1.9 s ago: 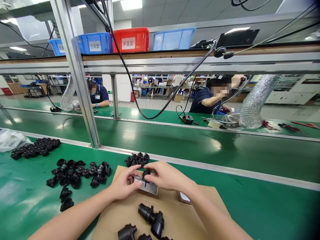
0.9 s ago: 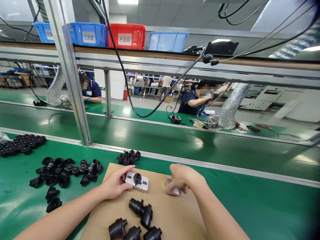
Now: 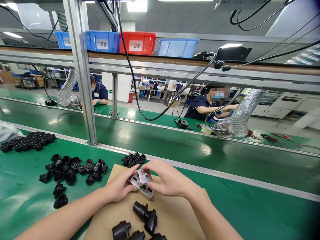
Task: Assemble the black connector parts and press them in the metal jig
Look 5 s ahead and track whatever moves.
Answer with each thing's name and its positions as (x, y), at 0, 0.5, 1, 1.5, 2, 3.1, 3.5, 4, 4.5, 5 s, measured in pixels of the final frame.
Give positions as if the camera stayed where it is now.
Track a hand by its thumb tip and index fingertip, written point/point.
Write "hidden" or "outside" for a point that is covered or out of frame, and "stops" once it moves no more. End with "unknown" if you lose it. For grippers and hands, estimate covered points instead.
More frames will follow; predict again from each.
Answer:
slotted metal jig base plate: (142, 187) (143, 187) (141, 187) (137, 183) (138, 183) (135, 180) (134, 183) (136, 185) (136, 185) (143, 193)
square metal press block: (145, 177) (144, 180) (144, 179) (145, 180) (144, 180) (145, 182) (142, 180) (142, 186) (144, 184) (143, 187)
left hand: (135, 189)/(139, 165) (136, 190)/(139, 164) (135, 189)/(134, 159) (137, 186)/(133, 157) (136, 187)/(129, 155) (142, 190)/(134, 155) (139, 191)/(132, 157) (142, 193)/(136, 157) (144, 200)/(130, 157) (142, 205)/(134, 157)
right hand: (152, 184)/(144, 176) (153, 185)/(140, 177) (143, 196)/(137, 165) (142, 190)/(137, 169) (147, 192)/(137, 179) (149, 188)/(138, 178) (143, 193)/(145, 174) (148, 187)/(139, 183) (144, 198)/(143, 176) (147, 190)/(142, 186)

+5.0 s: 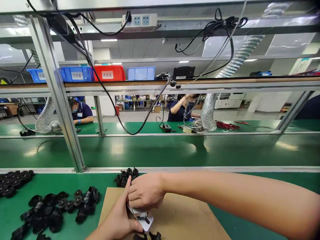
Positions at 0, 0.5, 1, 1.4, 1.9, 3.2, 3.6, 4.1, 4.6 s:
slotted metal jig base plate: (142, 217) (135, 212) (140, 209) (141, 210) (141, 208) (137, 205) (138, 204) (138, 203) (139, 206)
square metal press block: (138, 211) (138, 208) (159, 198) stops
black plastic connector: hidden hidden (137, 203) (133, 196) (138, 217) (134, 234) stops
black plastic connector: hidden hidden (134, 173) (134, 173) (135, 172) (138, 193) (137, 194) (137, 191) (137, 194)
left hand: (144, 233)/(127, 177) (145, 226)/(129, 178) (136, 209)/(133, 182) (131, 199)/(128, 179) (133, 219)/(143, 207) (131, 203)/(129, 183) (133, 200)/(129, 183) (132, 197)/(129, 183) (133, 202)/(130, 184)
right hand: (146, 211)/(140, 208) (141, 223)/(136, 201) (165, 205)/(162, 196) (137, 168)/(137, 164) (134, 172)/(133, 169) (140, 188)/(134, 189) (139, 189)/(132, 190) (138, 199)/(131, 190) (140, 200)/(132, 194)

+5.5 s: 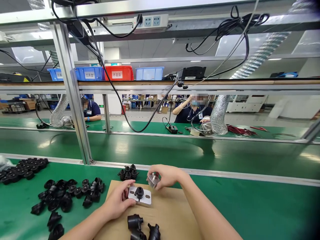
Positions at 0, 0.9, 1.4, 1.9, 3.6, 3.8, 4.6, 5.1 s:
square metal press block: (154, 179) (139, 189) (140, 191) (141, 192) (141, 198) (140, 199) (140, 201) (139, 196)
left hand: (134, 202)/(135, 182) (136, 201)/(131, 173) (135, 200)/(130, 173) (136, 200)/(130, 172) (136, 207)/(130, 171) (138, 209)/(131, 171) (137, 210)/(134, 172) (135, 209)/(133, 173)
right hand: (158, 193)/(150, 181) (139, 207)/(137, 190) (139, 210)/(132, 189) (139, 206)/(133, 187) (145, 208)/(132, 191) unknown

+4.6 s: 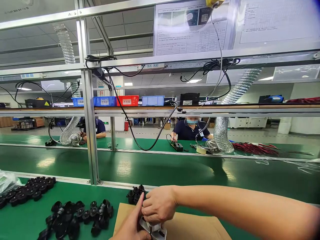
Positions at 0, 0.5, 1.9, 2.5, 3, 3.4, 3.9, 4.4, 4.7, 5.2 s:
slotted metal jig base plate: (153, 229) (153, 228) (155, 236) outside outside outside (144, 224) (155, 221) (155, 224) (153, 224)
square metal press block: (154, 225) (152, 220) (141, 223) (146, 225) (150, 227) (148, 227) (149, 215) (180, 216) (178, 214) (177, 213)
black plastic connector: hidden hidden hidden hidden hidden hidden hidden (151, 216) (148, 210) (143, 233)
left hand: outside/(144, 193) (147, 239)/(143, 194) outside/(143, 194) outside/(148, 196) outside/(145, 195) outside/(146, 195) (157, 237)/(141, 189) (150, 225)/(148, 196) (145, 221)/(146, 202) outside/(153, 226)
right hand: (157, 225)/(155, 223) (162, 237)/(149, 214) (158, 230)/(150, 228) (161, 238)/(162, 235) (161, 236)/(153, 232) outside/(150, 228) (155, 233)/(150, 216) (175, 224)/(172, 213) (170, 222)/(161, 203) (147, 191)/(144, 189)

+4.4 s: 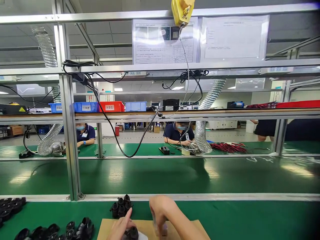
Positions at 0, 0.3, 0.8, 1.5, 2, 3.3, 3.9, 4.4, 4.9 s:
slotted metal jig base plate: (140, 237) outside outside outside outside (138, 239) outside (136, 233) (136, 234)
square metal press block: (161, 228) (160, 226) (159, 225) (159, 225) (159, 225) (159, 225) (159, 225) (153, 219) (137, 212)
black plastic connector: (132, 233) (128, 226) outside outside stops
black plastic connector: hidden hidden (129, 204) (136, 207) (139, 199) (136, 223) (137, 224) (136, 228) (136, 231)
left hand: outside/(133, 208) (129, 238)/(129, 215) outside (123, 235)/(128, 221) outside/(130, 222) (130, 237)/(129, 219) (130, 239)/(129, 221) outside/(128, 221) outside/(129, 222)
right hand: (160, 237)/(158, 224) (156, 235)/(147, 213) (132, 203)/(130, 200) (139, 202)/(137, 204) (143, 195)/(141, 195) (139, 226)/(135, 219) (138, 234)/(134, 223) (163, 239)/(154, 221) (142, 226)/(138, 215)

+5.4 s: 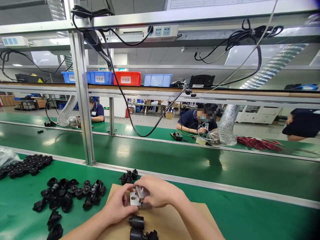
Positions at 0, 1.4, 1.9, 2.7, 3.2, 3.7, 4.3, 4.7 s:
slotted metal jig base plate: (138, 200) (134, 197) (134, 199) (135, 198) (136, 198) (135, 198) (136, 202) (145, 208)
square metal press block: (142, 192) (142, 194) (144, 201) (140, 195) (142, 200) (142, 200) (141, 198) (143, 202)
left hand: (135, 209)/(135, 188) (134, 205)/(129, 175) (135, 207)/(134, 176) unknown
right hand: (147, 203)/(140, 194) (145, 206)/(136, 187) (149, 213)/(132, 199) (145, 202)/(143, 192) (148, 204)/(134, 187) (145, 206)/(140, 193) (144, 214)/(146, 197) (149, 206)/(140, 196)

